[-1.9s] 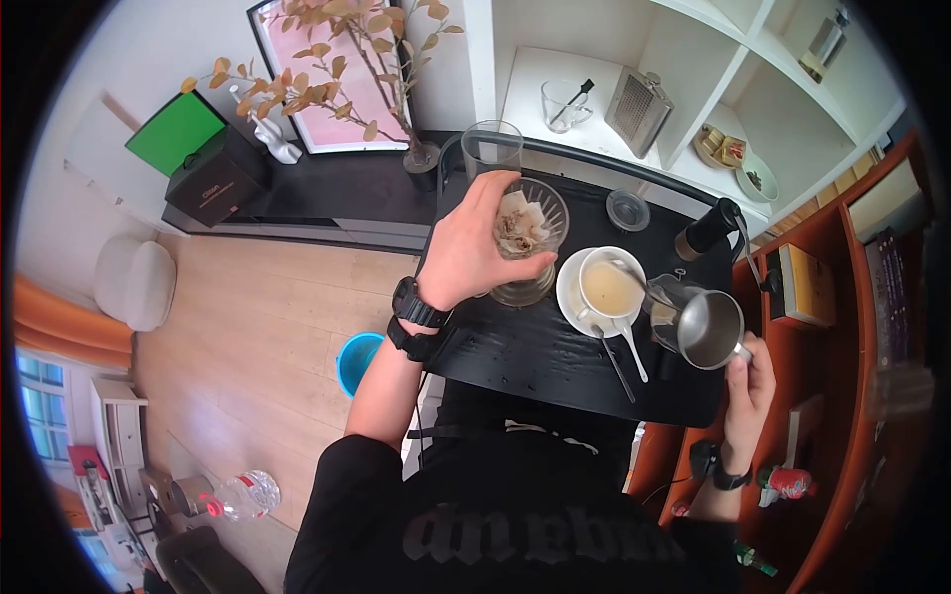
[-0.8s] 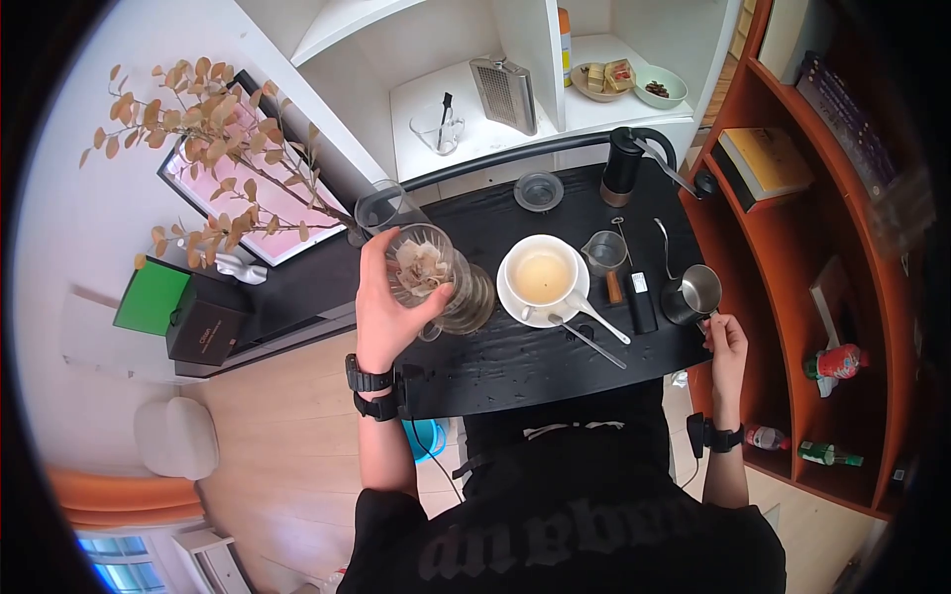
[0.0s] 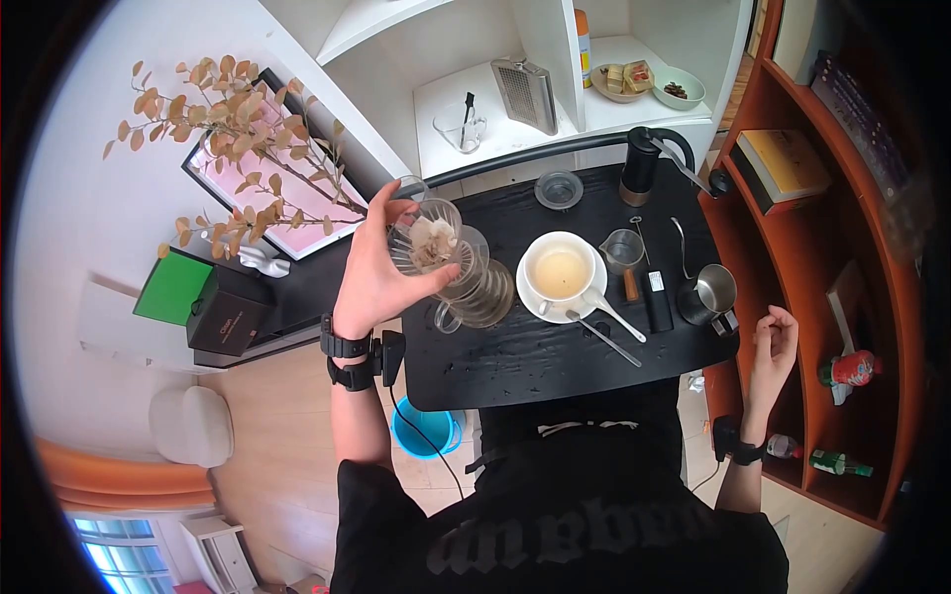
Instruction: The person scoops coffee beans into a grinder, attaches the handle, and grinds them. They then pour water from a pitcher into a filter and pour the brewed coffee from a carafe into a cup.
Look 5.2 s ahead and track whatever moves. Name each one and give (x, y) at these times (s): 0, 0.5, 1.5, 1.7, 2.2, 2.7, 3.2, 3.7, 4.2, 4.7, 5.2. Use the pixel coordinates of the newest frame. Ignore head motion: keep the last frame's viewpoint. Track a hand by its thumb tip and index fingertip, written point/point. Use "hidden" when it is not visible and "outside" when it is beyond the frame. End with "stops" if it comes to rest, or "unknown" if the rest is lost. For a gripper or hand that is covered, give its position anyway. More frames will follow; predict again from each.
glass dripper with paper filter: (428, 241) (431, 245) (573, 175) (574, 178) (569, 173) (567, 171) (554, 170) stops
ribbed glass carafe: (478, 290) (478, 290) (478, 290) (478, 290) (478, 290) (478, 290) (478, 290) (478, 290) (473, 286) (446, 291) (459, 317)
left hand: (447, 269)/(400, 181) (452, 277)/(404, 195) (566, 202)/(574, 138) (567, 204)/(573, 143) (565, 201)/(565, 137) (566, 197)/(566, 137) (561, 150)/(542, 91) (403, 285)/(401, 274) (442, 300)/(450, 324) (421, 314)/(423, 336) (404, 326)/(399, 358)
right hand: (764, 325)/(769, 310) (763, 323)/(768, 310) (777, 353)/(785, 339) (779, 358)/(786, 344) (775, 354)/(782, 340) (773, 352)/(780, 338) (764, 337)/(772, 322) (728, 310)/(732, 295) (723, 314)/(727, 299) stops

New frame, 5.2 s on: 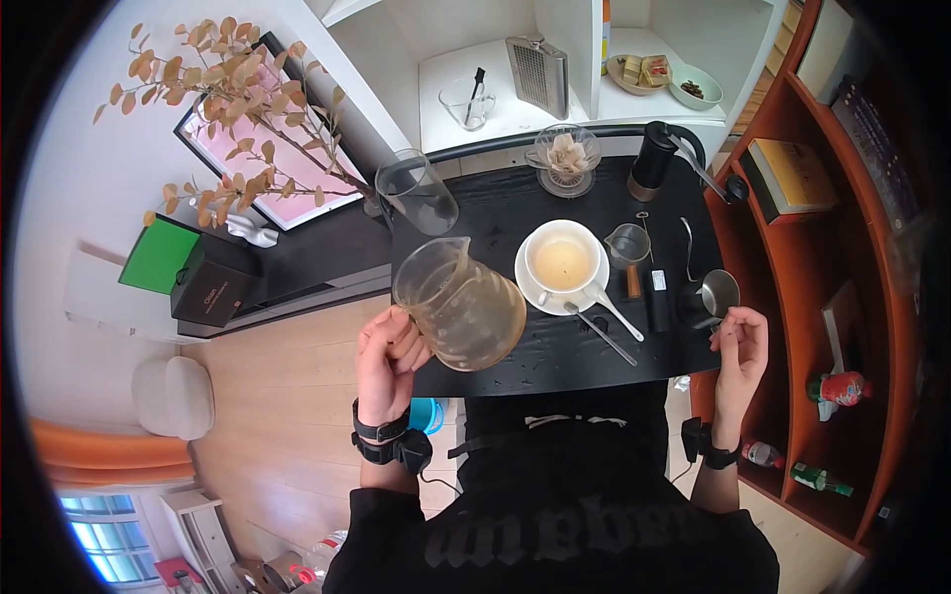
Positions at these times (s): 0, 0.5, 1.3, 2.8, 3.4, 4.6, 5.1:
ribbed glass carafe: (459, 306) (442, 297) (448, 305) (389, 306) (390, 310) (356, 308) (352, 309)
left hand: (399, 312)/(392, 346) (381, 325)/(389, 344) (375, 315)/(376, 354) (356, 359)/(366, 377) (344, 337)/(348, 368) (294, 342)/(308, 375) (297, 346)/(310, 384)
right hand: (726, 325)/(730, 311) (724, 324)/(728, 311) (721, 324)/(722, 313) (716, 328)/(715, 320) stops

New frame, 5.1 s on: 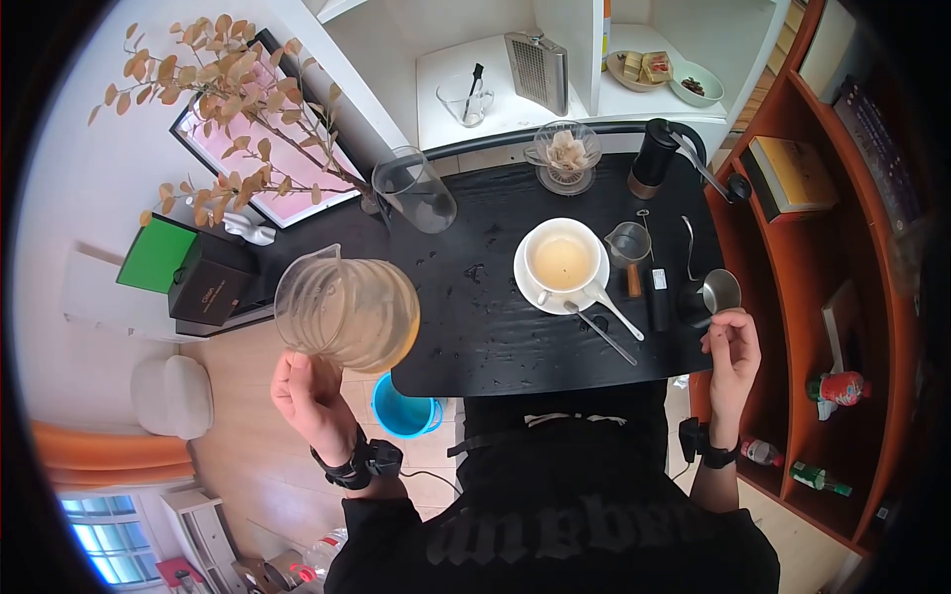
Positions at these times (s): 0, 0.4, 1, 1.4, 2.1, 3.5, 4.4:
ribbed glass carafe: (349, 310) (371, 316) (405, 326) (440, 312) (445, 313) (446, 319) (438, 321)
left hand: (294, 350)/(307, 388) (307, 348)/(318, 383) (353, 355)/(361, 385) (406, 338)/(413, 365) (427, 336)/(431, 363) (426, 346)/(427, 377) (398, 342)/(403, 376)
right hand: (714, 327)/(713, 321) (713, 328)/(714, 322) (709, 329)/(707, 323) (696, 325)/(695, 322) stops

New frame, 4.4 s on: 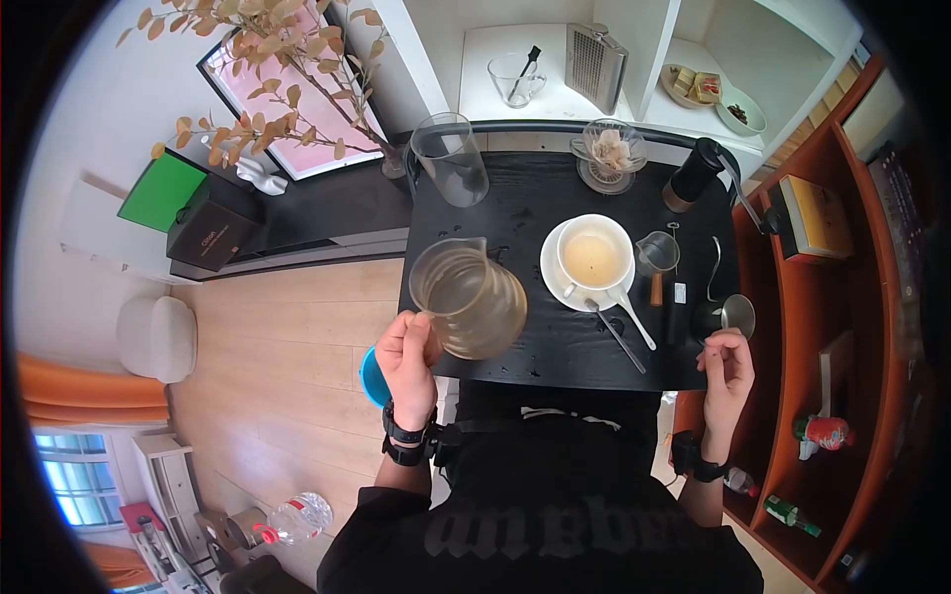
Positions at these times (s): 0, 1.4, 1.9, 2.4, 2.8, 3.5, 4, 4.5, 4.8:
ribbed glass carafe: (467, 298) (450, 302) (455, 299) (452, 299) (420, 286) (412, 295) (419, 288) (512, 259) (533, 257)
left hand: (422, 315)/(420, 351) (396, 321)/(397, 354) (388, 315)/(393, 351) (384, 307)/(384, 347) (389, 333)/(390, 360) (363, 342)/(371, 363) (361, 329)/(377, 358) (493, 234)/(459, 263) (537, 227)/(496, 244)

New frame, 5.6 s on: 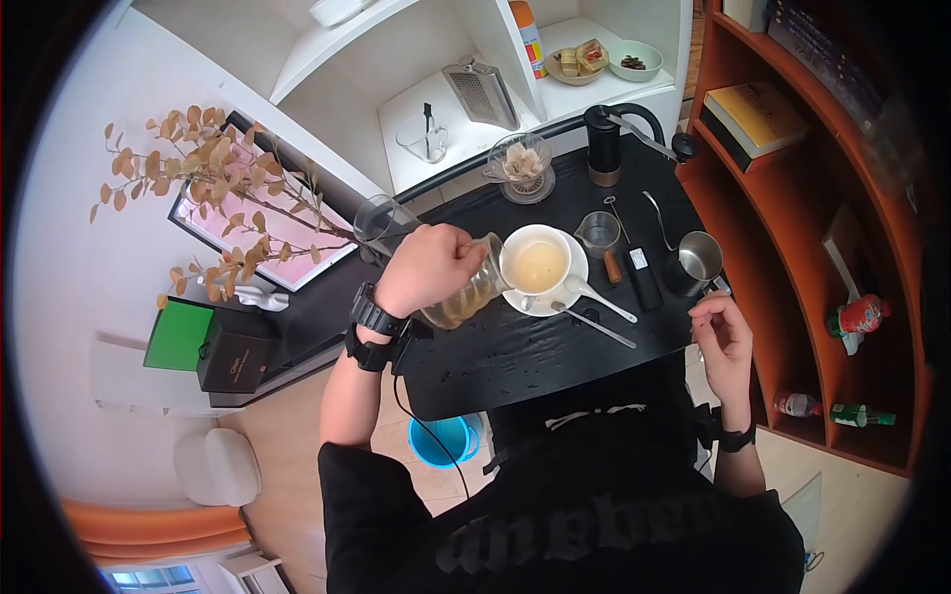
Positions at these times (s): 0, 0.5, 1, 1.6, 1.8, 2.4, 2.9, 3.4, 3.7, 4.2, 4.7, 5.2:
ribbed glass carafe: (468, 288) (457, 294) (453, 298) (455, 299) (455, 299) (455, 299) (455, 299) (455, 299) (455, 299) (455, 299) (455, 299) (460, 308)
left hand: (483, 250)/(456, 268) (407, 293)/(412, 326) (421, 320)/(436, 341) (437, 329)/(436, 333) (438, 339)/(427, 335) (465, 331)/(408, 305) (394, 261)/(346, 252) (398, 219)/(342, 212) (398, 221)/(347, 214) (395, 224)/(346, 217) (441, 318)/(420, 311) (426, 324)/(435, 347)
right hand: (696, 321)/(693, 316) (682, 316)/(679, 311) (667, 314)/(663, 310) (661, 312)/(658, 309) (660, 314)/(656, 311) (654, 313)/(649, 310) (657, 314)/(652, 313) (664, 319)/(661, 318) (664, 319)/(661, 318) (663, 319)/(658, 317) (651, 314)/(645, 313) (653, 317)/(648, 315)

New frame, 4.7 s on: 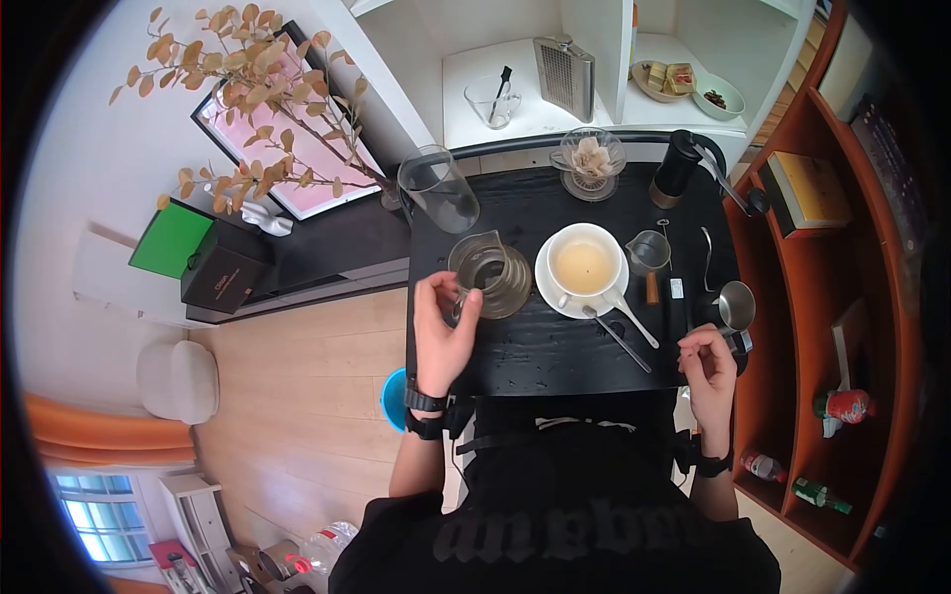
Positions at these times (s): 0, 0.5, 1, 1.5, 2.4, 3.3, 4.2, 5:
ribbed glass carafe: (490, 275) (493, 287) (496, 296) (479, 269) stops
steel gooseneck kettle: (727, 307) (727, 307) (727, 307) (727, 307) (725, 310) (732, 315) (662, 298) (730, 305)
left hand: (477, 294)/(455, 280) (457, 295)/(460, 322) (449, 287)/(446, 326) (446, 282)/(456, 312) (445, 316)/(432, 313) (455, 318)/(444, 316) (444, 346)/(435, 349) (473, 329)/(459, 323)
right hand: (686, 349)/(683, 347) (687, 352)/(684, 349) (687, 357)/(685, 353) (706, 350)/(705, 342) (715, 327)/(743, 295) (748, 342)/(741, 368) (690, 297)/(716, 322) (770, 323)/(755, 355)

